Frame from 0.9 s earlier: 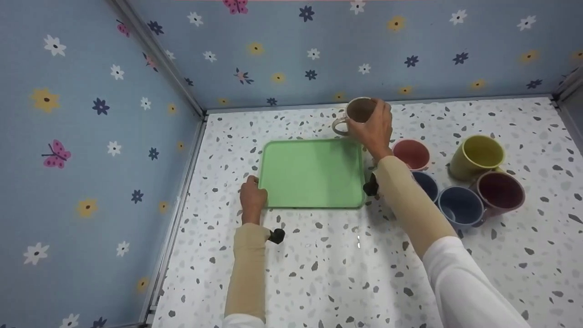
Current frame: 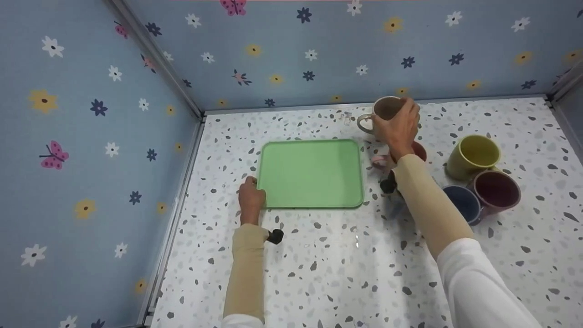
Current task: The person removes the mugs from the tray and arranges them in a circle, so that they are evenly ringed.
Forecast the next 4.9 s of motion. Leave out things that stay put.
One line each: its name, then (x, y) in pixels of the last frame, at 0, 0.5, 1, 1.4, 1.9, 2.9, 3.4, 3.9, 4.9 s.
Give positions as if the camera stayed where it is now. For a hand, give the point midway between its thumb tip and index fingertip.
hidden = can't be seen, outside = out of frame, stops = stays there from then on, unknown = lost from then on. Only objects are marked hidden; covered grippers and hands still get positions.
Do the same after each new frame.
beige mug: (387, 117) (400, 119) (409, 123) (416, 127) (423, 131) (426, 135) (427, 135) (427, 137) (431, 140)
right hand: (381, 102) (395, 104) (406, 109) (412, 113) (419, 118) (425, 121) (428, 120) (435, 122) (440, 120)

